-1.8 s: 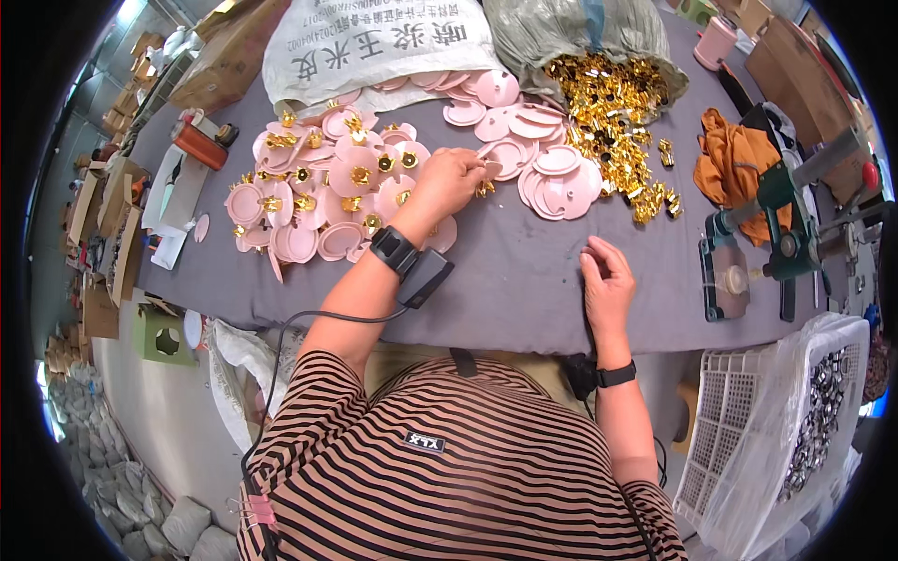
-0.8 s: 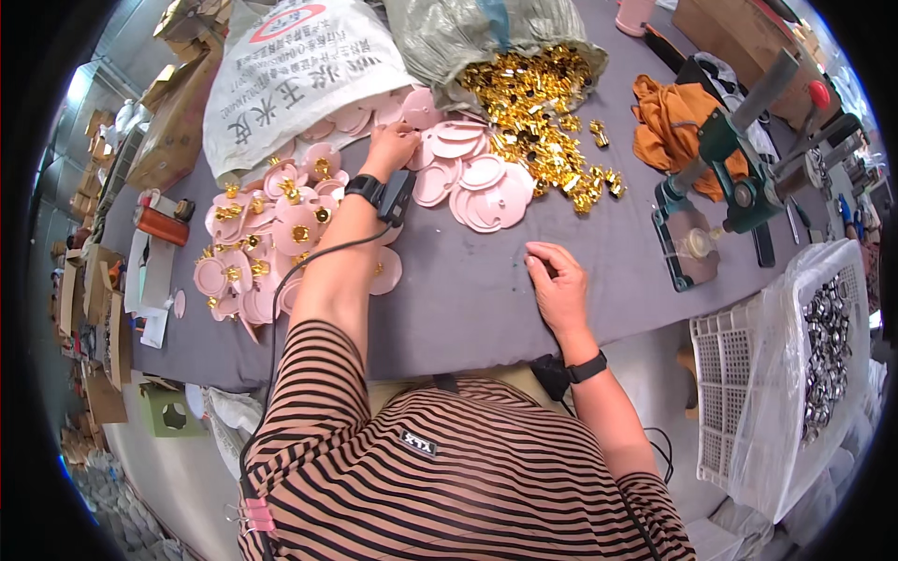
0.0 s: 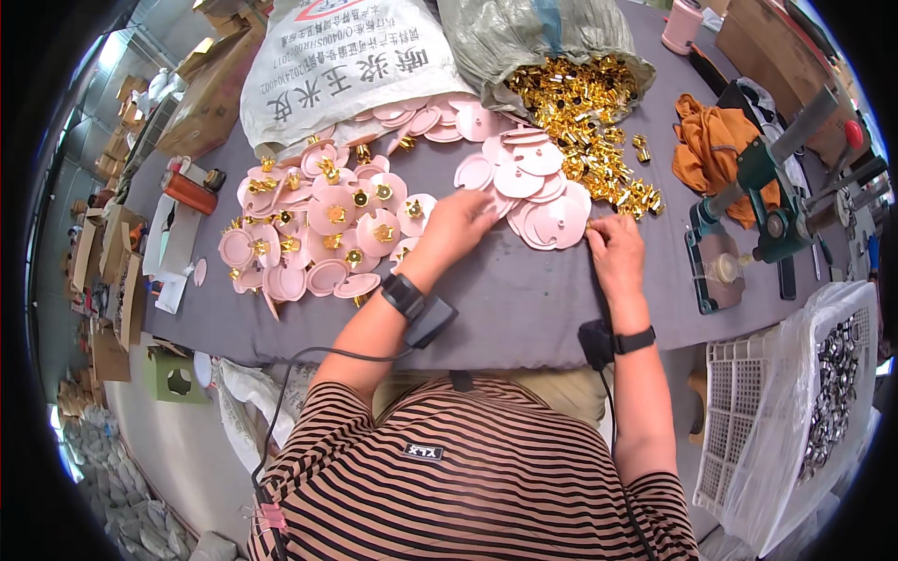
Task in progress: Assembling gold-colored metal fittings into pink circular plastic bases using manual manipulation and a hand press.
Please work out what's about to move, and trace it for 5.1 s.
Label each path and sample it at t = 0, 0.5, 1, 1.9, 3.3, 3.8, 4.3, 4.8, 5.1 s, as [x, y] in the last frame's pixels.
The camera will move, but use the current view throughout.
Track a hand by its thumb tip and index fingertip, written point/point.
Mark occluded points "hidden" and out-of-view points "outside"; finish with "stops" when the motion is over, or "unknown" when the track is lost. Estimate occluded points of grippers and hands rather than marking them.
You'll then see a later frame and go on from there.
gold metal fitting: [591, 224] [593, 245] [597, 245] [593, 244] [537, 288] [424, 239] [400, 223] stops
pink plastic disc: hidden hidden hidden hidden [526, 277] [410, 228] [392, 231] stops
gold metal fitting: hidden hidden hidden hidden [584, 247] [584, 247] [587, 253] [552, 266] [543, 270]
pink plastic disc: hidden hidden hidden hidden [514, 210] [514, 210] [524, 200] [533, 247] [532, 261]
left hand: [489, 213]/[488, 192] [403, 120]/[401, 102] [460, 146]/[466, 134] [489, 130]/[484, 130] [521, 300]/[525, 286] [412, 230]/[408, 213] [531, 216]/[518, 188] [537, 262]/[537, 245] [535, 273]/[537, 258]
right hand: [596, 231]/[600, 225] [606, 248]/[608, 243] [609, 247]/[611, 241] [604, 247]/[607, 243] [536, 294]/[543, 277] [590, 256]/[597, 237] [590, 262]/[597, 258] [559, 273]/[569, 253] [547, 277]/[556, 259]

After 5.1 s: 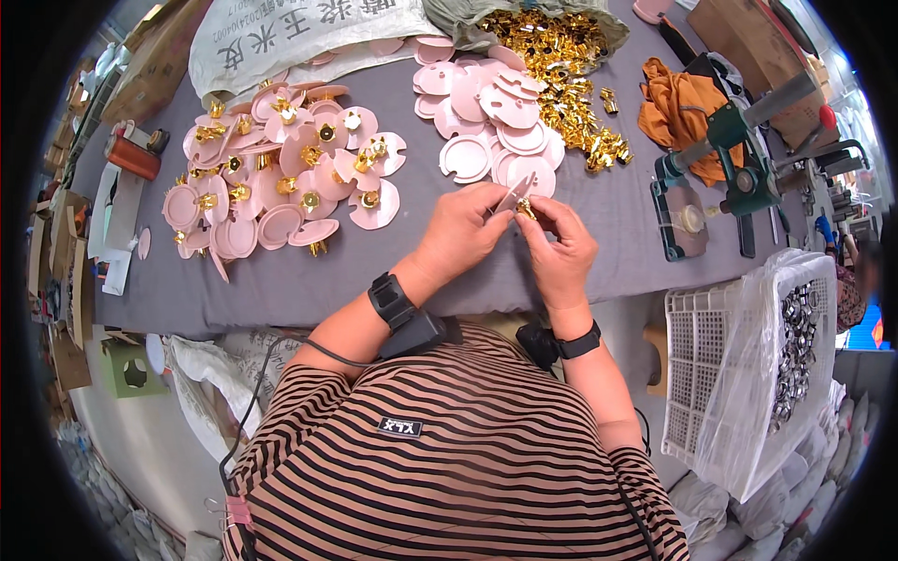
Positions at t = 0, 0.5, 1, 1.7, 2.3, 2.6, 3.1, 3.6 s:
pink plastic disc: [512, 198] [262, 91] hidden hidden hidden hidden hidden hidden
gold metal fitting: hidden hidden [599, 174] [534, 186] [551, 197] [485, 170] hidden hidden
pink plastic disc: [464, 158] [464, 158] [477, 151] [518, 172] [539, 186] [469, 157] hidden hidden
gold metal fitting: hidden hidden hidden [598, 178] [598, 178] [598, 178] [592, 186] [590, 203]
left hand: [513, 212]/[516, 196] [271, 116]/[266, 95] [489, 171]/[483, 131] [518, 180]/[528, 170] [534, 209]/[543, 191] [457, 168]/[472, 140] [481, 158]/[484, 136] [545, 191]/[536, 157]
right hand: [525, 216]/[535, 198] [580, 185]/[594, 164] [600, 184]/[607, 178] [538, 198]/[548, 183] [549, 208]/[559, 202] [531, 195]/[539, 181] [591, 192]/[594, 178] [581, 214]/[593, 196]

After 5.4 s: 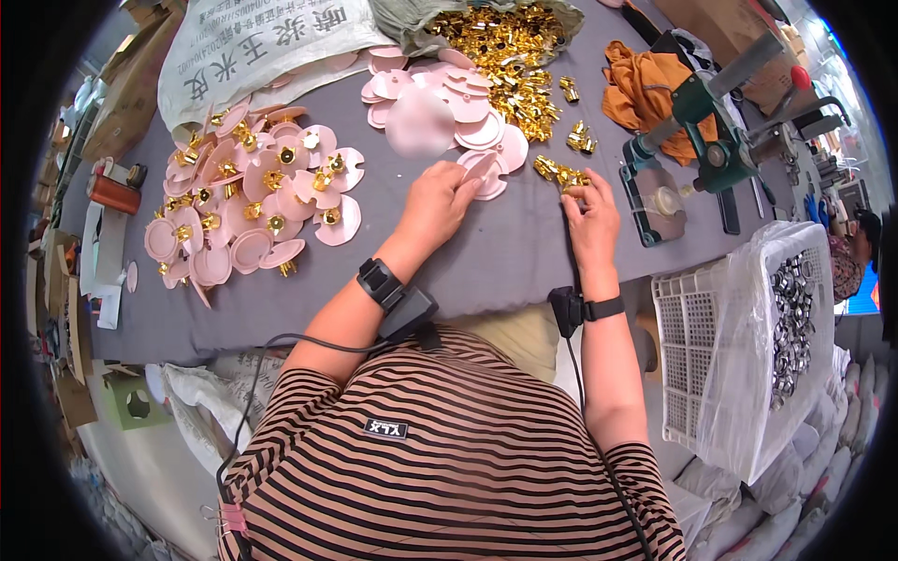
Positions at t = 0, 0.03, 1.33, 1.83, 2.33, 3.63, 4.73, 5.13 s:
gold metal fitting: [572, 184] [570, 186] [518, 204] [516, 210] [508, 228] hidden hidden hidden
pink plastic disc: [478, 170] [480, 169] [517, 194] [513, 194] [502, 207] hidden hidden hidden
pink plastic disc: hidden hidden [470, 172] [470, 172] [470, 172] [489, 167] hidden hidden
pink plastic disc: hidden hidden hidden hidden hidden hidden [406, 105] [431, 120]
left hand: [479, 188]/[476, 171] [479, 187]/[476, 173] [496, 213]/[514, 192] [492, 212]/[510, 192] [484, 226]/[499, 207] [489, 178]/[495, 166] [422, 118]/[411, 94] [440, 126]/[435, 113]
right hand: [567, 197]/[575, 187] [566, 198]/[574, 189] [518, 215]/[529, 197] [518, 218]/[524, 200] [526, 205]/[521, 201] [507, 193]/[515, 172] [535, 212]/[540, 198] [540, 210]/[550, 191]

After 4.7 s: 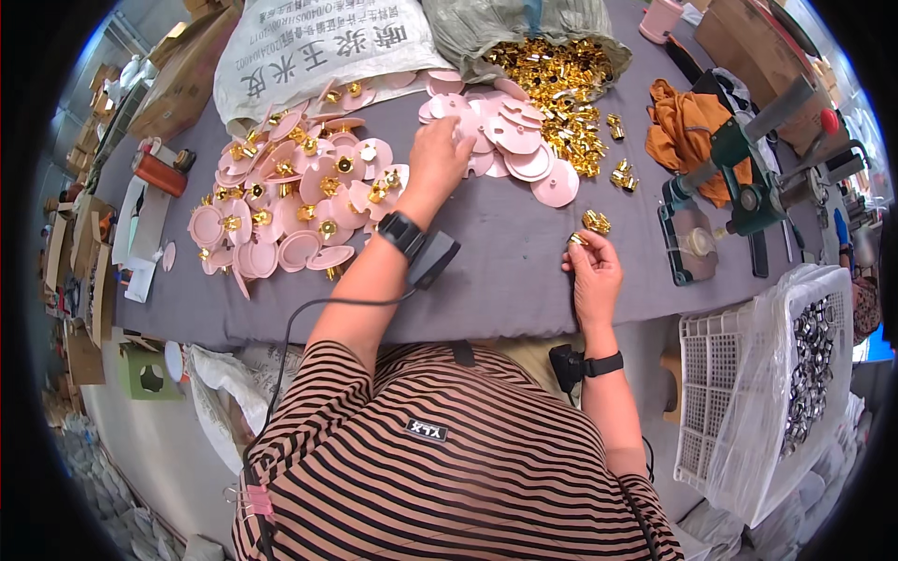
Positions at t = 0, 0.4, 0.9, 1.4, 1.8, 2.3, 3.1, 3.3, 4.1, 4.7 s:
gold metal fitting: [577, 241] [583, 233] [560, 224] [556, 229] [558, 232] [343, 122] hidden hidden hidden hidden
pink plastic disc: [462, 129] [486, 147] [545, 209] [541, 216] [545, 225] [322, 109] hidden hidden hidden hidden
gold metal fitting: hidden hidden hidden hidden hidden [599, 219] [563, 239] [542, 238] [563, 235] [534, 226]
pink plastic disc: hidden hidden hidden hidden [507, 207] [507, 207] [520, 224] [531, 222] [546, 225] [519, 209]
left hand: [477, 143]/[467, 119] [494, 153]/[490, 140] [548, 226]/[548, 211] [541, 228]/[543, 209] [546, 240]/[553, 218] [324, 128]/[321, 107] [520, 231]/[514, 209] [532, 236]/[533, 221] [535, 246]/[540, 228] [513, 221]/[526, 208]
right hand: [576, 244]/[583, 231] [582, 242]/[593, 225] [562, 236]/[575, 216] [554, 241]/[567, 224] [556, 241]/[571, 222] [593, 224]/[607, 201] [565, 249]/[577, 225] [543, 249]/[552, 229] [559, 245]/[573, 230] [549, 232]/[543, 227]

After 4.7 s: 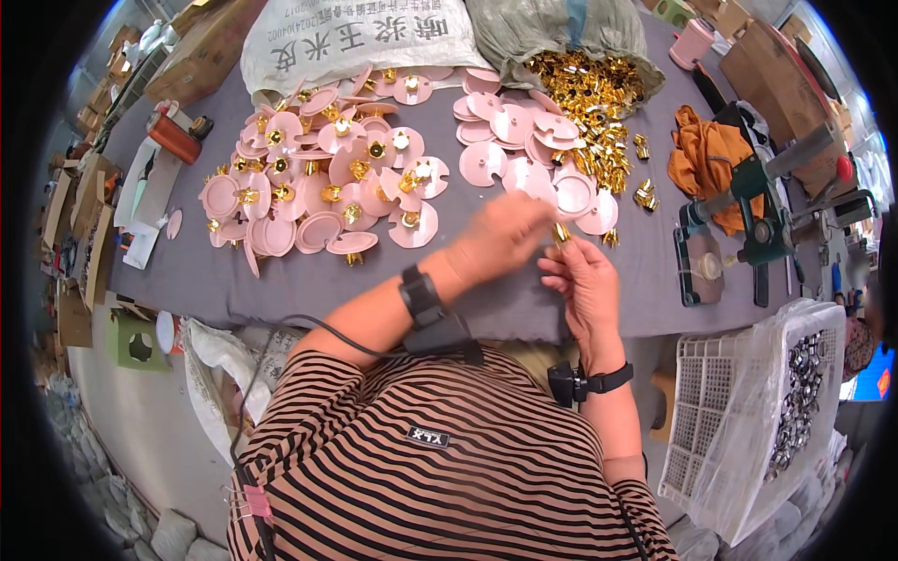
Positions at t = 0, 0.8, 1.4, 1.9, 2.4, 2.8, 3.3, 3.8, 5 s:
gold metal fitting: [609, 237] [602, 242] [566, 241] [557, 250] hidden hidden hidden hidden hidden
pink plastic disc: [483, 163] [481, 166] [560, 223] [558, 234] hidden hidden hidden hidden hidden
gold metal fitting: hidden hidden hidden hidden [640, 193] [640, 241] [616, 247] [602, 246] hidden
left hand: [542, 226]/[557, 214] [482, 165]/[480, 141] [556, 237]/[556, 224] [546, 252]/[556, 235] [359, 111]/[358, 83] [593, 255]/[617, 249] [597, 241]/[595, 233] [591, 249]/[595, 237] [549, 199]/[544, 164]
right hand: [574, 240]/[567, 234] [605, 245]/[614, 234] [576, 248]/[578, 233] [564, 250]/[563, 239] [650, 202]/[656, 188] [636, 248]/[645, 240] [616, 256]/[628, 241] [604, 254]/[615, 240] [633, 234]/[638, 226]

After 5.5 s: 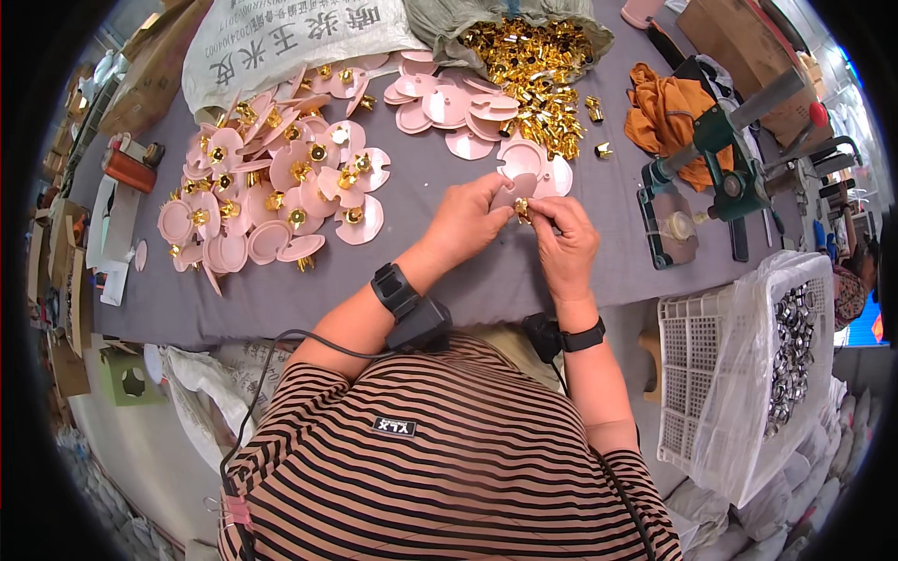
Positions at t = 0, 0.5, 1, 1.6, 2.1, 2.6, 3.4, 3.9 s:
gold metal fitting: [522, 209] [478, 211] hidden hidden hidden hidden hidden hidden
pink plastic disc: [514, 194] [475, 190] [372, 150] stops
gold metal fitting: [603, 150] [603, 150] [603, 159] [568, 179] [546, 197] hidden hidden hidden
pink plastic disc: [522, 160] [522, 160] [525, 161] [537, 161] [540, 187] hidden hidden hidden
gold metal fitting: hidden hidden hidden hidden hidden hidden [565, 197] [547, 203]
left hand: [514, 209]/[511, 184] [460, 201]/[467, 173] [524, 185]/[531, 157] [531, 170]/[527, 165] [529, 210]/[538, 193] [369, 119]/[360, 90] [539, 188]/[536, 174] [538, 201]/[541, 188]
right hand: [540, 210]/[538, 200] [518, 217]/[521, 199] [602, 167]/[603, 147] [564, 187]/[575, 168] [549, 197]/[550, 187] [582, 150]/[583, 132] [572, 201]/[577, 186] [559, 206]/[561, 195]

